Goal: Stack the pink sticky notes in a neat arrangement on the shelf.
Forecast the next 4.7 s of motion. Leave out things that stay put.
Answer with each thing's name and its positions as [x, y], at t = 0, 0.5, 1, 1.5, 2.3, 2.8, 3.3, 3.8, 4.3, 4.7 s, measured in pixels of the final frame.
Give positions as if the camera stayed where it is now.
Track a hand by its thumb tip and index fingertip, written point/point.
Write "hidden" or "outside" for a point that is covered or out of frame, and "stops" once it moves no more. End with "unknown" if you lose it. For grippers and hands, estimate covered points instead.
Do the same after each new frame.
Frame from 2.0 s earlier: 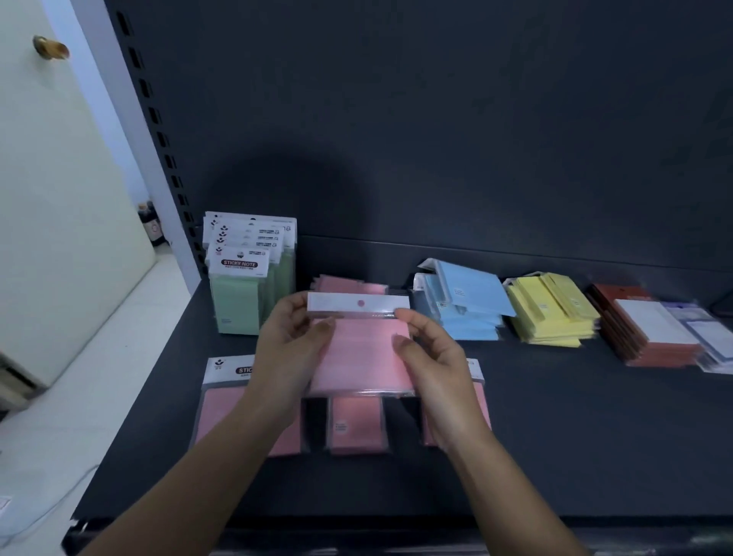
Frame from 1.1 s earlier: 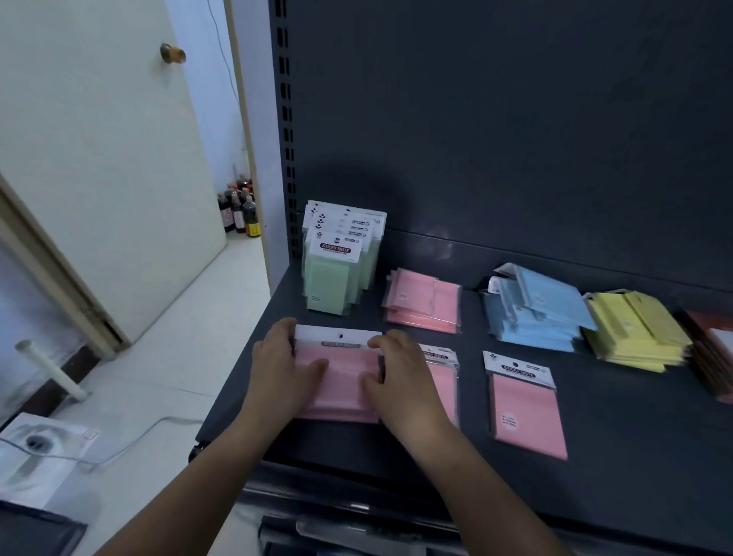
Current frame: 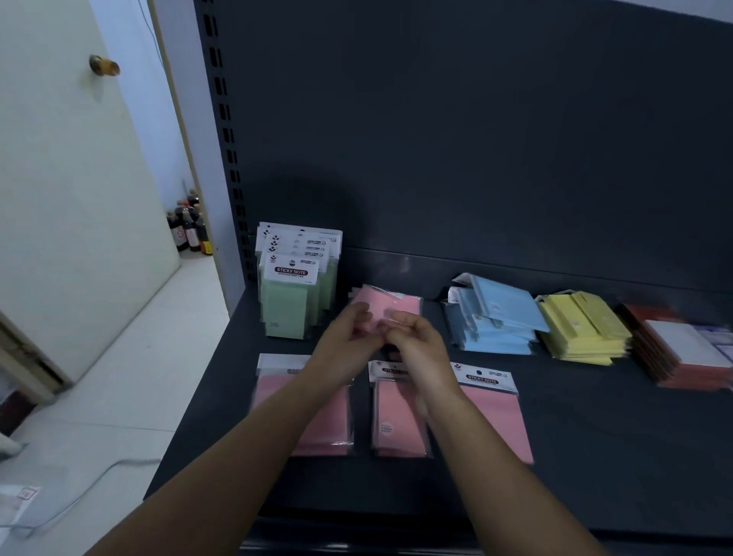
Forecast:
narrow pink sticky note pack: [373, 310] [364, 318] [364, 355] [400, 406] [405, 413] stops
wide pink sticky note pack: [404, 305] [404, 305] [404, 305] [404, 305] [396, 311] [406, 338] [478, 365] [524, 401] [390, 370] [291, 401]
left hand: [383, 334]/[372, 302] [356, 311]/[352, 324] [356, 350]/[356, 319] [392, 394]/[389, 344] [382, 339]/[385, 311] [366, 327]/[363, 301] [433, 357]/[440, 314] [488, 405]/[477, 346] [358, 349]/[351, 323] [267, 380]/[255, 351]
right hand: [383, 330]/[385, 312] [381, 326]/[384, 318] [371, 349]/[380, 318] [398, 388]/[408, 363] [407, 331]/[414, 318] [428, 341]/[435, 318] [491, 355]/[499, 333] [531, 391]/[533, 370] [404, 359]/[406, 342] [317, 375]/[325, 351]

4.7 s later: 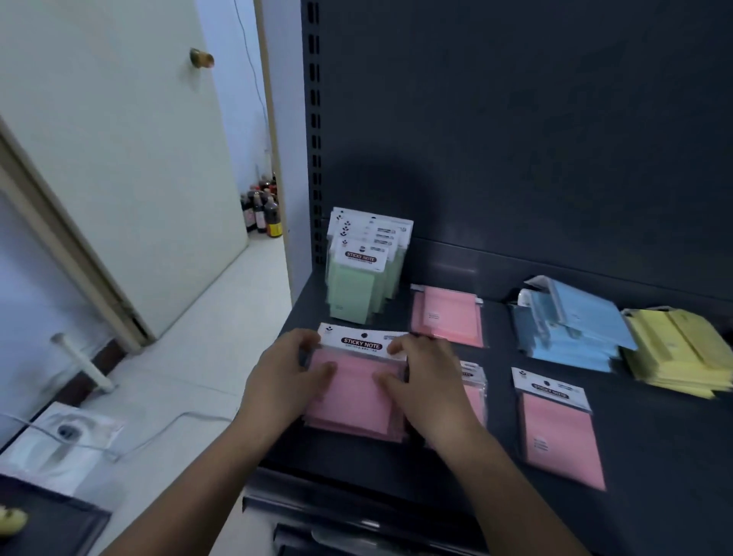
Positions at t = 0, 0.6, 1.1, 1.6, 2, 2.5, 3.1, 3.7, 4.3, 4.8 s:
medium pink sticky note pack: [449, 313] [445, 311] [466, 328] [557, 415] [555, 436] [564, 439] stops
wide pink sticky note pack: hidden hidden [458, 310] [458, 310] [458, 310] [454, 314] [391, 342] [350, 386] [366, 376] [355, 354]
left hand: [331, 358]/[321, 329] [437, 339]/[432, 310] [454, 334]/[448, 316] [570, 418]/[554, 360] [560, 416]/[553, 373] [442, 333]/[425, 310] [364, 307]/[366, 289] [325, 354]/[323, 326] [344, 362]/[351, 340] [338, 371]/[329, 320]
right hand: [378, 360]/[387, 338] [455, 336]/[463, 313] [493, 339]/[509, 326] [583, 403]/[597, 370] [588, 414]/[596, 389] [473, 330]/[480, 314] [422, 334]/[431, 314] [371, 377]/[383, 341] [395, 371]/[412, 330] [379, 365]/[397, 310]

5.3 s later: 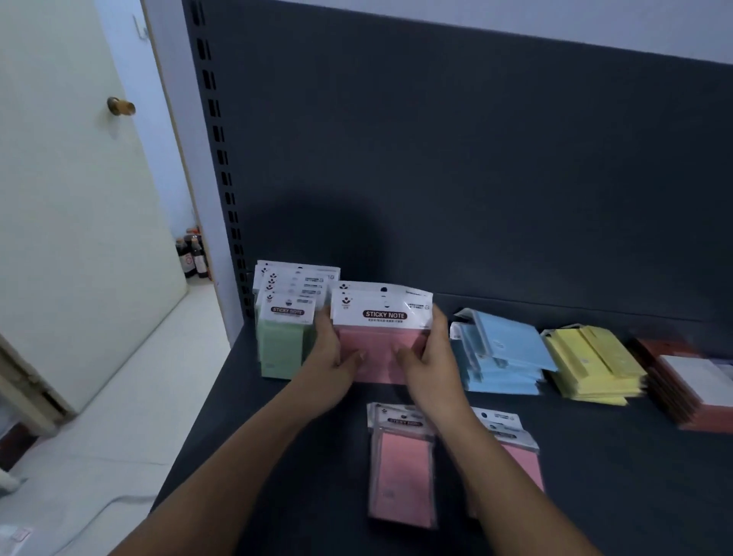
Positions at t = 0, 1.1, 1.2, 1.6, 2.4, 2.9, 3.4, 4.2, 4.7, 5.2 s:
narrow pink sticky note pack: [402, 468] [402, 468] [402, 468] [402, 468] [402, 468] [402, 468] [402, 468] [402, 468] [412, 452] [412, 397]
medium pink sticky note pack: [515, 459] [515, 459] [515, 459] [500, 472] [530, 444] [480, 376] [405, 335] [420, 338] stops
wide pink sticky note pack: [380, 337] [400, 282] stops
left hand: [362, 350]/[343, 297] [379, 363]/[347, 327] [382, 371]/[364, 336] [477, 446]/[468, 417] [502, 454]/[497, 401] [445, 378]/[450, 339] [380, 364]/[373, 331] [370, 377]/[358, 407] [401, 445]/[395, 403] [391, 416]/[403, 373]
right hand: [394, 345]/[413, 297] [416, 369]/[419, 339] [425, 380]/[419, 352] [517, 436]/[538, 459] [534, 462]/[551, 428] [479, 385]/[502, 350] [420, 362]/[426, 328] [423, 390]/[434, 415] [405, 421]/[414, 423] [414, 413]/[419, 372]

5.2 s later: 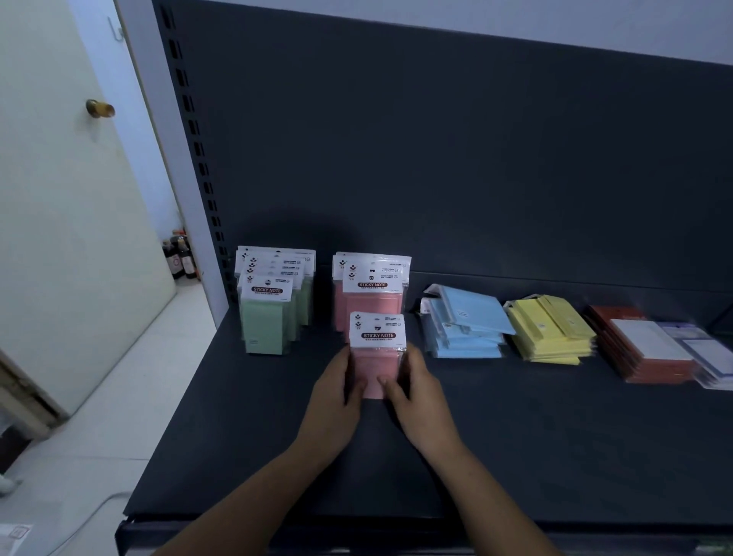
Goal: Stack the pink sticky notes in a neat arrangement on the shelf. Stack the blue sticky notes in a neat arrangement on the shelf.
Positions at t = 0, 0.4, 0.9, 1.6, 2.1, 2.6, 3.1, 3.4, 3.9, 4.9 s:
narrow pink sticky note pack: [376, 357] [376, 326] [369, 314] stops
wide blue sticky note pack: [474, 311] [474, 311] [474, 311] [474, 311] [478, 304] [444, 359] [373, 415] stops
narrow blue sticky note pack: hidden hidden hidden hidden hidden [469, 310] [469, 310] [469, 310] [479, 307] [466, 431]
left hand: [362, 380]/[370, 340] [364, 347]/[356, 315] [358, 333]/[349, 316] [395, 338]/[396, 337] [450, 303]/[447, 300] [404, 338]/[405, 333] [343, 401]/[326, 373] [429, 352]/[419, 331] [484, 326]/[474, 308] [455, 372]/[444, 342]
right hand: [383, 376]/[387, 340] [382, 340]/[389, 310] [375, 329]/[382, 322] [456, 343]/[452, 331] [514, 321]/[505, 312] [451, 352]/[463, 327] [373, 406]/[394, 358] [468, 341]/[464, 329] [492, 325]/[490, 315] [468, 379]/[472, 350]

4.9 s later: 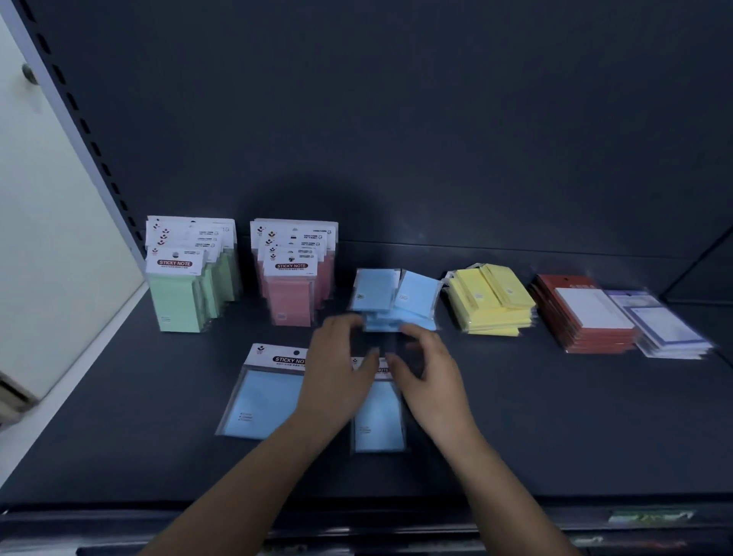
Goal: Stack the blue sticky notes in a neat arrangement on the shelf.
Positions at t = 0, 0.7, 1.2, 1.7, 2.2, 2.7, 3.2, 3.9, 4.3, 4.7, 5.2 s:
narrow blue sticky note pack: [374, 290] [377, 334] [381, 394] [380, 411] [380, 411] [380, 411] hidden hidden hidden hidden hidden
narrow blue sticky note pack: [417, 293] [417, 293] [417, 293] [417, 293] [428, 280] [401, 353] [379, 395] stops
medium blue sticky note pack: [389, 320] [389, 320] [389, 320] [389, 320] [389, 320] [389, 320] [389, 320] [406, 292] [443, 352] [478, 404] [477, 410]
left hand: [374, 346]/[365, 315] [365, 331]/[355, 313] [369, 381]/[366, 350] [384, 339]/[375, 305] [426, 303]/[424, 288] [386, 327]/[383, 312] [365, 382]/[367, 352] [397, 304]/[395, 286] [433, 357]/[419, 343] [472, 414]/[461, 376] [401, 333]/[395, 304]
right hand: [388, 353]/[396, 323] [392, 324]/[400, 316] [386, 384]/[388, 355] [416, 327]/[424, 309] [435, 296]/[435, 280] [418, 343]/[423, 322] [384, 378]/[394, 347] [427, 300]/[426, 290] [462, 339]/[482, 312] [486, 394]/[495, 348] [469, 381]/[499, 360]

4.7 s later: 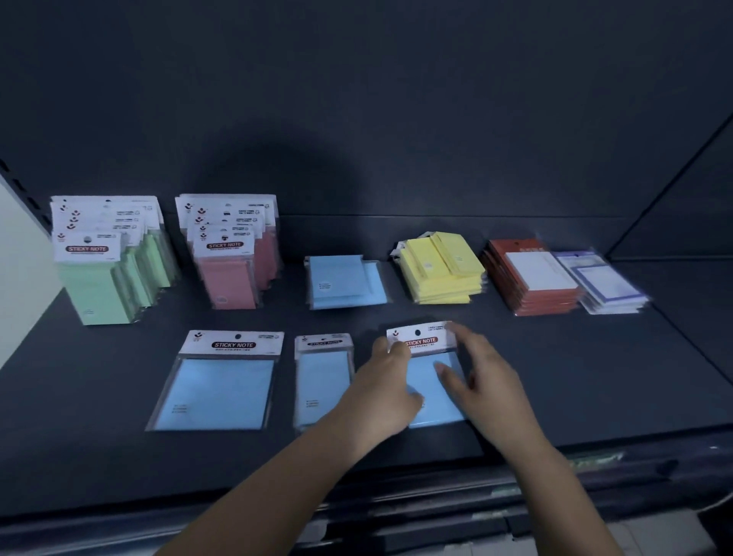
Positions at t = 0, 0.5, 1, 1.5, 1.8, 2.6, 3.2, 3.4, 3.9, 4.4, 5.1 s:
narrow pink sticky note pack: [228, 274] [228, 274] [228, 274] [228, 274] [228, 274] [228, 274] [228, 274] [228, 274] [228, 274] [228, 274] [243, 279]
medium blue sticky note pack: [337, 276] [337, 276] [336, 272] [389, 307] [427, 362] [428, 378] stops
wide blue sticky note pack: [369, 287] [369, 287] [369, 287] [369, 287] [369, 287] [347, 284] [316, 307] [272, 327] [222, 370] [232, 395] [232, 395]
left hand: [421, 385]/[411, 348] [348, 310]/[340, 280] [337, 300]/[320, 264] [377, 311]/[372, 275] [409, 351]/[406, 311] [347, 310]/[338, 292] [277, 295]/[271, 292] [233, 308]/[232, 292] [185, 352]/[180, 323] [209, 341]/[178, 299] [237, 325]/[229, 279]
right hand: [435, 365]/[443, 318] [419, 353]/[449, 329] [363, 283]/[359, 266] [409, 292]/[419, 276] [441, 341]/[447, 325] [372, 300]/[383, 281] [340, 300]/[354, 266] [287, 318]/[294, 282] [227, 361]/[246, 322] [226, 341]/[239, 311] [214, 306]/[226, 265]

